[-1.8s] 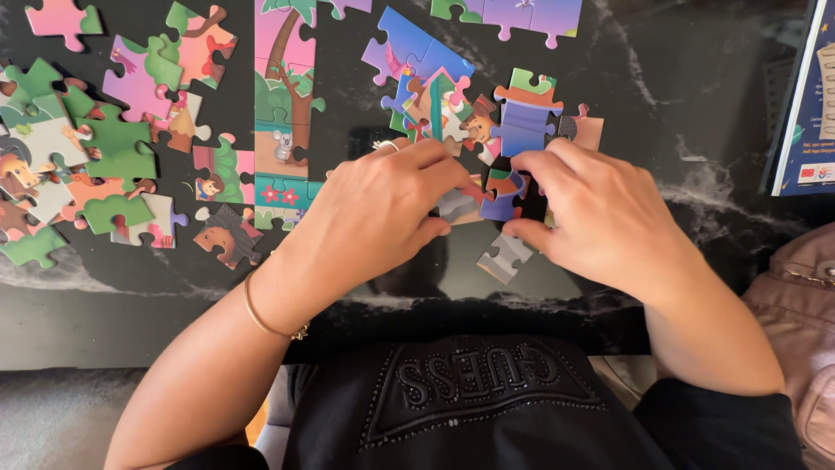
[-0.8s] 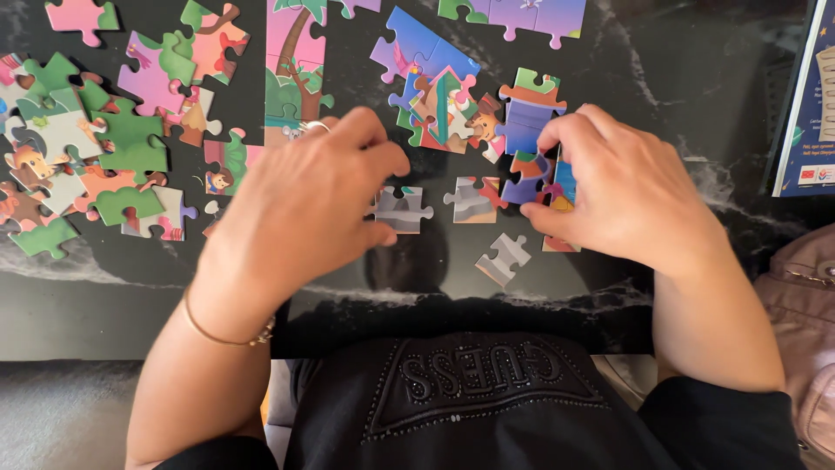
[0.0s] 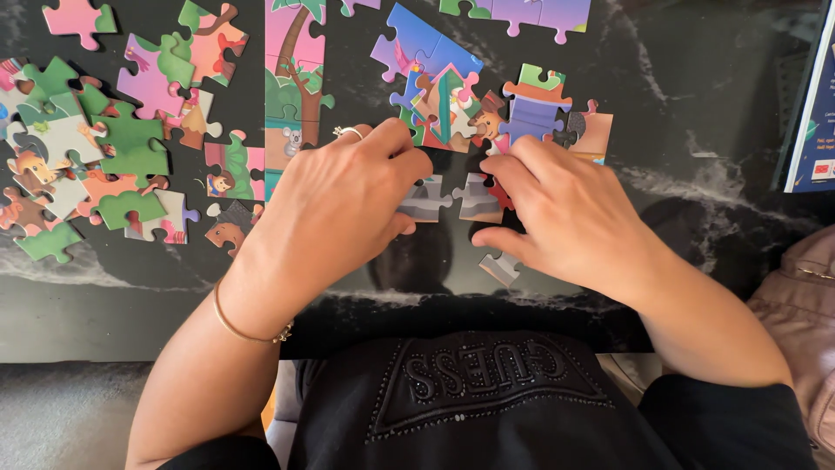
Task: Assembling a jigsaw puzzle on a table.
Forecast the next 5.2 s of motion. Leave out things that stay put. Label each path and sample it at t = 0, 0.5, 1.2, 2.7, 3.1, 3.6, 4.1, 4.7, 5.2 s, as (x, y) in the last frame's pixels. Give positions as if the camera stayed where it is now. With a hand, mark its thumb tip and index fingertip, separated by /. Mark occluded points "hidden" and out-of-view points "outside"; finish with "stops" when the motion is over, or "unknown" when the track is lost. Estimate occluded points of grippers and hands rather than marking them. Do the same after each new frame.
blue puzzle piece with orange curve and green corner: (528, 175) (528, 175) (532, 168) (557, 134) stops
gray striped puzzle piece: (500, 266) (500, 266) (500, 266) (489, 259) (471, 262) (425, 190) (432, 194) (437, 204) (538, 141)
gray and red puzzle piece: (483, 198) (524, 196) stops
gray puzzle piece with brown tab: (424, 198) (428, 195) (438, 194) (454, 185) (470, 172) (399, 180) (401, 181) (405, 199) (450, 198)
left hand: (404, 226)/(414, 176) (412, 224)/(414, 183) (426, 220)/(429, 183) (444, 220)/(440, 177) (456, 251)/(449, 206) (373, 172)/(366, 171) (398, 189)/(359, 175) (391, 222)/(379, 177) (450, 211)/(442, 178)
right hand: (486, 246)/(493, 168) (527, 223)/(544, 161) (537, 203)/(558, 143) (498, 278)/(516, 242) (481, 266)/(477, 225) (421, 210)/(417, 156) (420, 222)/(427, 170) (423, 230)/(422, 167) (567, 151)/(570, 141)

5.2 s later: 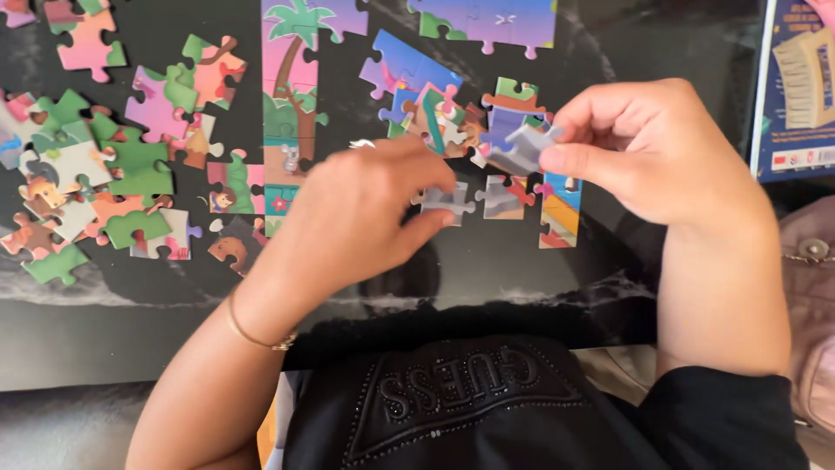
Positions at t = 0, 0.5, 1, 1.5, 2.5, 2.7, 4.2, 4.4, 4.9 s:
gray striped puzzle piece: (524, 148) (466, 215) (444, 222) (456, 220) (456, 220) (456, 220) (472, 241) hidden hidden
gray and red puzzle piece: (506, 197) (506, 197) (506, 197) (506, 197) (489, 221) (496, 225) (507, 237) (512, 233) (500, 223)
gray puzzle piece with brown tab: (445, 204) (424, 220) (420, 225) (425, 220) (421, 220) (421, 223) hidden hidden hidden
left hand: (446, 216)/(437, 186) (413, 240)/(425, 202) (402, 243)/(408, 204) (404, 235)/(418, 202) (420, 238)/(423, 202) (420, 242)/(428, 202) (471, 255)/(484, 217) (482, 249)/(495, 220) (471, 240)/(479, 223)
right hand: (552, 156)/(554, 147) (479, 211)/(477, 187) (447, 241)/(444, 201) (539, 203)/(539, 163) (490, 243)/(484, 229) (515, 238)/(497, 217) (508, 266)/(514, 222) (519, 266)/(522, 219) (518, 240)/(525, 208)

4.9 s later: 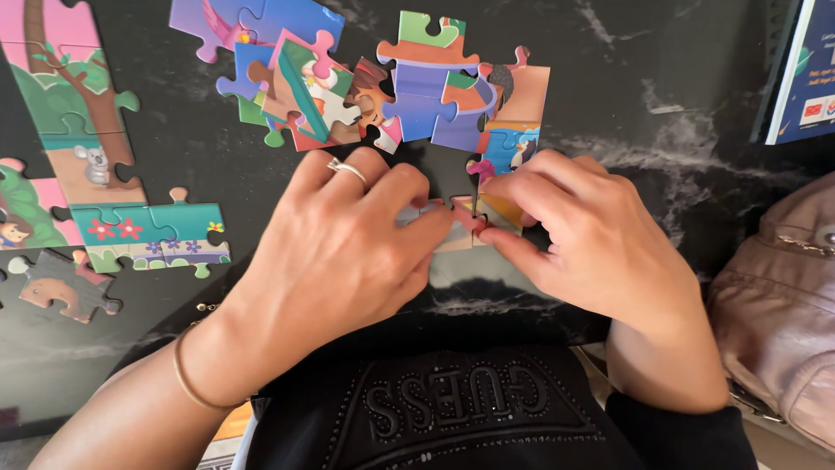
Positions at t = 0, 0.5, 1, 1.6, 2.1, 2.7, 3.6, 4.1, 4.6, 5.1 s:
blue puzzle piece with orange curve and green corner: (467, 111) (467, 111) (467, 111) (467, 111) (530, 95) (333, 226) (332, 227) (333, 220) (331, 219) (359, 208)
gray striped puzzle piece: hidden hidden hidden (441, 213) (432, 229) stops
gray and red puzzle piece: (457, 226) (465, 224) (470, 223) (468, 217) (507, 211) stops
gray puzzle piece with brown tab: hidden hidden hidden (372, 201) (396, 219) stops
left hand: (417, 250)/(426, 229) (415, 233)/(426, 221) (429, 241)/(439, 219) (418, 271)/(422, 242) (225, 179)/(249, 151) (230, 225)/(226, 233) (282, 218)/(277, 208) (181, 221)/(192, 211) (217, 225)/(214, 212) (355, 238)/(310, 197)
right hand: (486, 240)/(493, 199) (489, 223)/(498, 200) (490, 222)/(490, 200) (488, 249)/(490, 233) (534, 133)/(551, 61) (359, 264)/(338, 213) (362, 269)/(347, 193) (361, 263)/(340, 185) (392, 251)/(375, 188) (390, 260)/(370, 208)

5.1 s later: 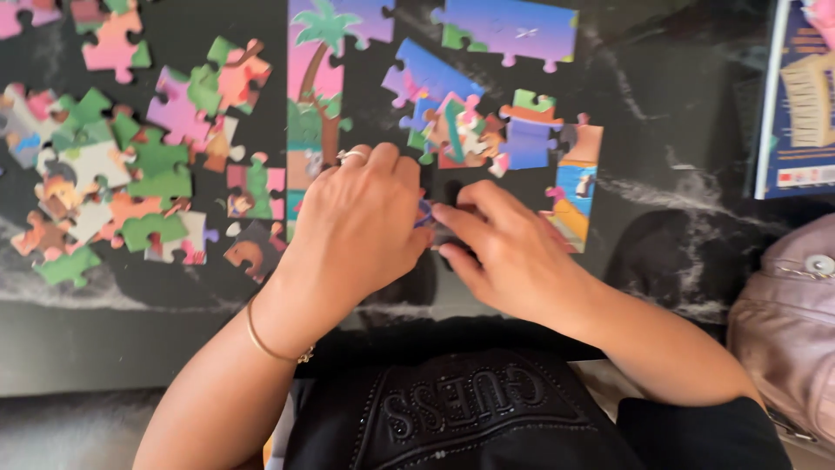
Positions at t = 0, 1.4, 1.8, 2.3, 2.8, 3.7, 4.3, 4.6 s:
blue puzzle piece with orange curve and green corner: (424, 213) (407, 117) stops
green, orange and blue banded puzzle piece: hidden (529, 115) (535, 109) (390, 230) (381, 226) (390, 226) (427, 195) (413, 208)
left hand: (423, 232)/(398, 196) (314, 180)/(320, 178) (303, 197)/(313, 201) (299, 193)/(309, 194) (299, 192)/(308, 200) (298, 197)/(304, 204) stops
right hand: (446, 251)/(436, 210) (534, 140)/(543, 82) (534, 136)/(542, 72) (405, 253)/(382, 214) (432, 247)/(411, 205) (394, 254)/(398, 208) (432, 223)/(433, 171) (414, 237)/(430, 203)

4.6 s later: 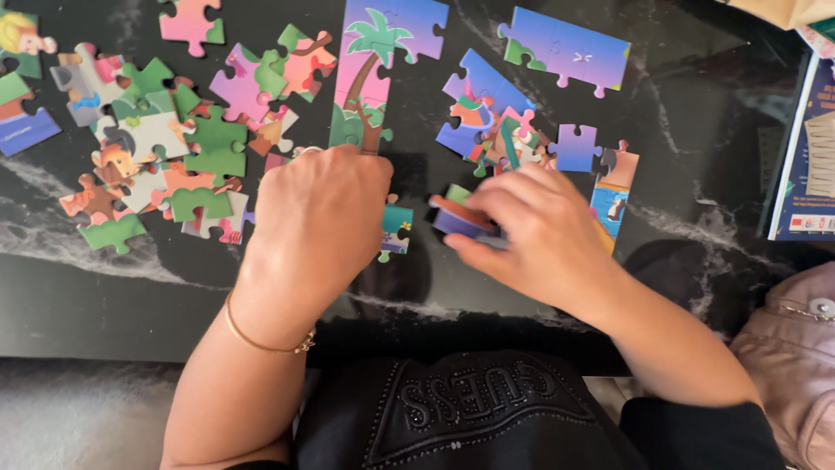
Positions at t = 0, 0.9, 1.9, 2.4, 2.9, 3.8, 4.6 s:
blue puzzle piece with orange curve and green corner: (465, 127) (530, 95) (523, 175) (542, 127) (511, 130) (553, 117) (529, 136)
green, orange and blue banded puzzle piece: (462, 213) (442, 189) (441, 183) (440, 179) (433, 175) hidden (432, 173)
puzzle piece with teal stripe and white figure: (513, 141) (513, 141) (513, 141) (513, 141) (513, 141) (505, 179) (451, 141)
left hand: (348, 195)/(358, 202) (418, 209)/(411, 173) (496, 176)/(492, 168) (423, 151)/(406, 117) (412, 198)/(416, 156) (474, 206)/(527, 147) (413, 143)/(449, 94)
right hand: (457, 241)/(479, 210) (542, 127)/(561, 84) (551, 179)/(540, 139) (568, 126)/(552, 99) (538, 131)/(532, 104) (583, 110)/(572, 90) (561, 135)/(552, 117)

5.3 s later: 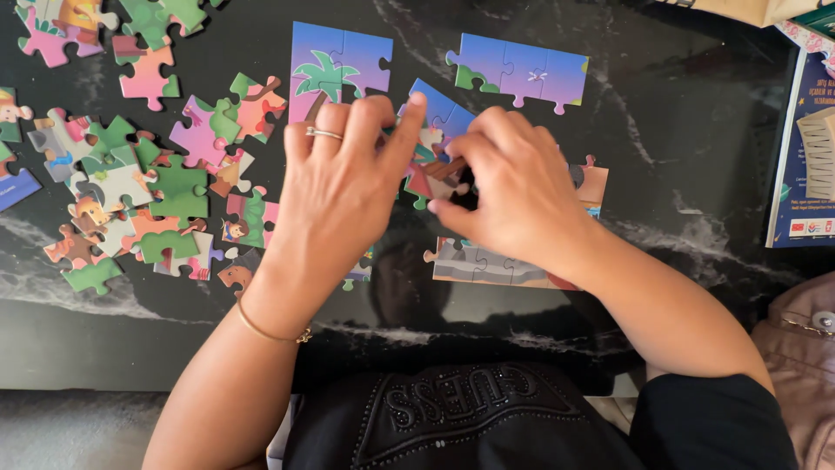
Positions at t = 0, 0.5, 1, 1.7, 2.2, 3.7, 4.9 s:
blue puzzle piece with orange curve and green corner: hidden hidden (504, 177) (504, 177) (494, 175) (429, 172) (574, 130)
brown and red puzzle piece: (440, 179) (452, 202) (572, 137) (566, 139) (515, 150) (454, 186) (592, 168)
puzzle piece with teal stripe and white figure: (424, 146) (424, 146) (424, 146) (452, 159) hidden hidden (439, 153)
left hand: (385, 157)/(410, 95) (375, 185)/(396, 108) (386, 157)/(381, 98) (435, 167)/(445, 126) (499, 195)/(455, 147) (445, 193)/(444, 168) (396, 180)/(384, 130)
right hand: (444, 207)/(454, 156) (469, 233)/(470, 178) (580, 169)/(600, 109) (583, 166)/(579, 127) (538, 169)/(519, 155) (489, 205)/(468, 185) (604, 138)/(605, 140)

